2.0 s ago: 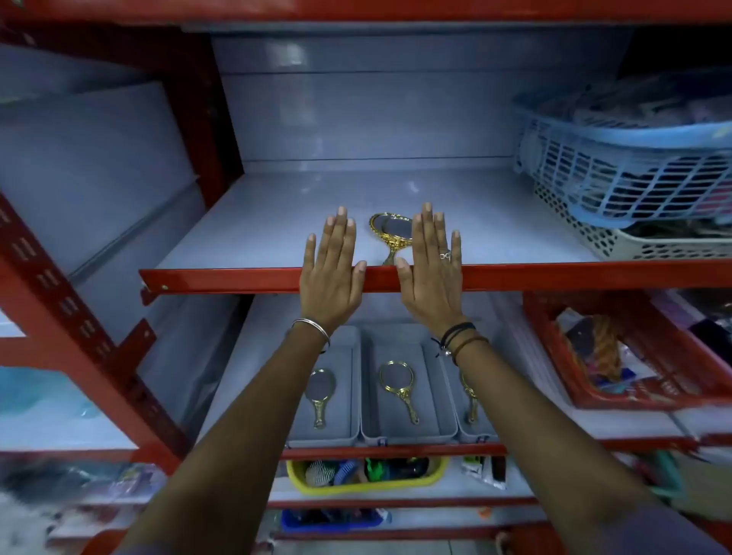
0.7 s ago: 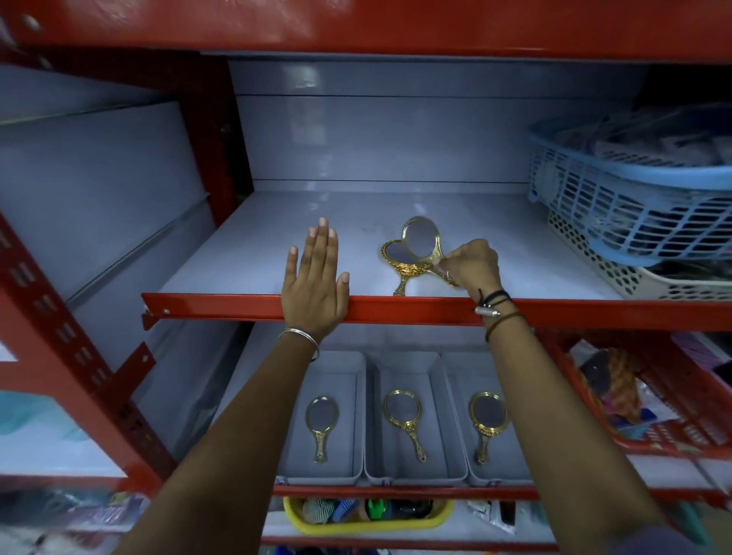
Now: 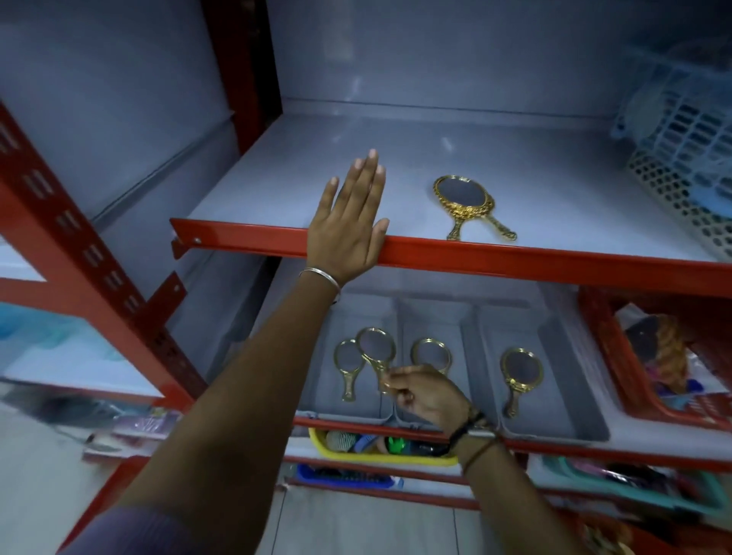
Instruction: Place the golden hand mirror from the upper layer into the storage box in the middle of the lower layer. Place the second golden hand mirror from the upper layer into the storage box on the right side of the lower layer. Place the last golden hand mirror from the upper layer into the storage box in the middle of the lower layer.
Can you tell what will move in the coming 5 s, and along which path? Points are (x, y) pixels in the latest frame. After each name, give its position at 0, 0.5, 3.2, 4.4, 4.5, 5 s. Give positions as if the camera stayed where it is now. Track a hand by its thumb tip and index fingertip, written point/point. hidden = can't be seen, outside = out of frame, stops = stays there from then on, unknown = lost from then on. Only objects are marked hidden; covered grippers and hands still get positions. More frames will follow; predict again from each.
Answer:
small oval golden hand mirror: (376, 351) (349, 360) (354, 364) stops
ornate oval golden hand mirror: (468, 201) (468, 201) (520, 373) stops
round golden hand mirror: hidden hidden (474, 209) (470, 177) (484, 162) (453, 332)
right hand: (383, 384)/(382, 383) (350, 384)/(354, 388) (534, 364)/(539, 370) (469, 201)/(475, 206) (476, 196)/(477, 205) (457, 376)/(463, 379)

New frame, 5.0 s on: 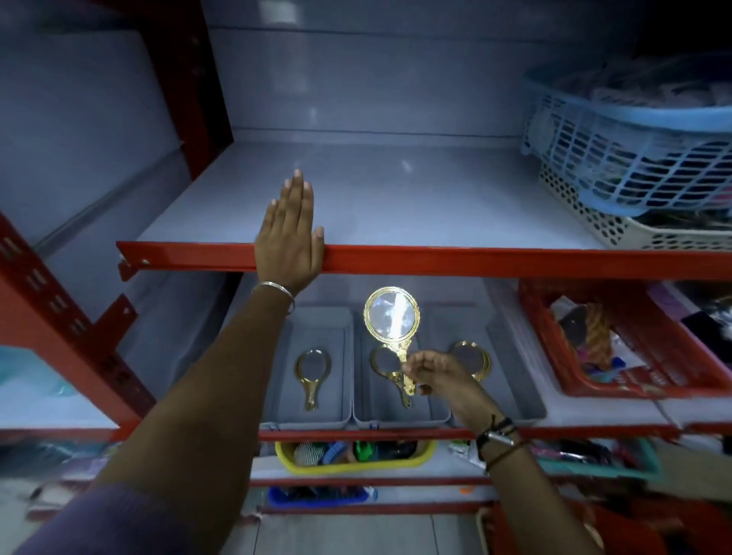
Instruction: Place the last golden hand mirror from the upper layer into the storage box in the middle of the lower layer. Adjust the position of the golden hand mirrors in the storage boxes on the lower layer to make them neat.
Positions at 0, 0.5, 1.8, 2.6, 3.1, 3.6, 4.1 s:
small oval golden hand mirror: (312, 373) (312, 373) (312, 373) (312, 372) (313, 358) (311, 372) (311, 372)
round golden hand mirror: (395, 328) (390, 361) (381, 356) (381, 356) (381, 356) (391, 363) (392, 365)
left hand: (317, 227)/(302, 185) (316, 225)/(301, 184) (288, 386)/(294, 390) (295, 391)/(303, 394) (307, 358)/(314, 355) (385, 382)/(390, 389) (383, 391)/(386, 393)
right hand: (401, 369)/(406, 370) (397, 383)/(398, 388) (320, 390)/(316, 398) (314, 388)/(310, 393) (356, 358)/(348, 354) (406, 381)/(402, 389) (404, 387)/(397, 387)

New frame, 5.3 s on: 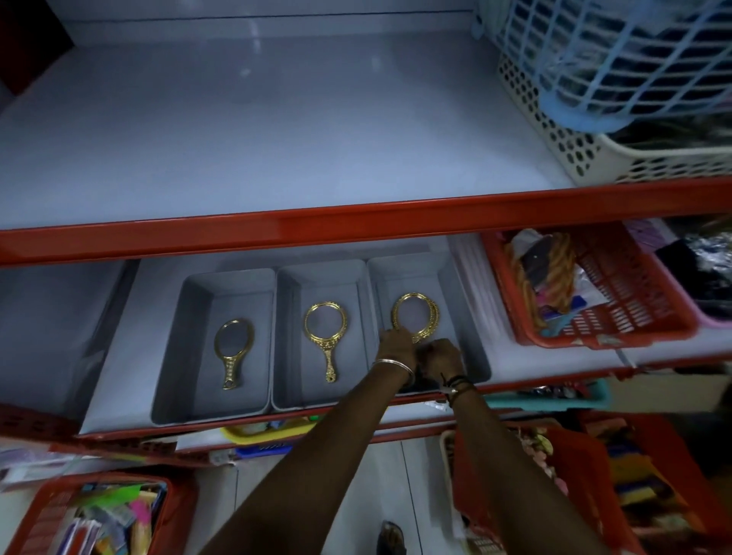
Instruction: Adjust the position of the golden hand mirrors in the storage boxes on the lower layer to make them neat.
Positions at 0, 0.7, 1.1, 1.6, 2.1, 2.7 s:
left hand: (405, 349)/(403, 343) (416, 349)/(414, 350) (415, 357)/(419, 354) (418, 358)/(421, 355) stops
right hand: (420, 351)/(422, 351) (430, 360)/(423, 359) (430, 358)/(426, 353) (435, 356)/(427, 350) stops

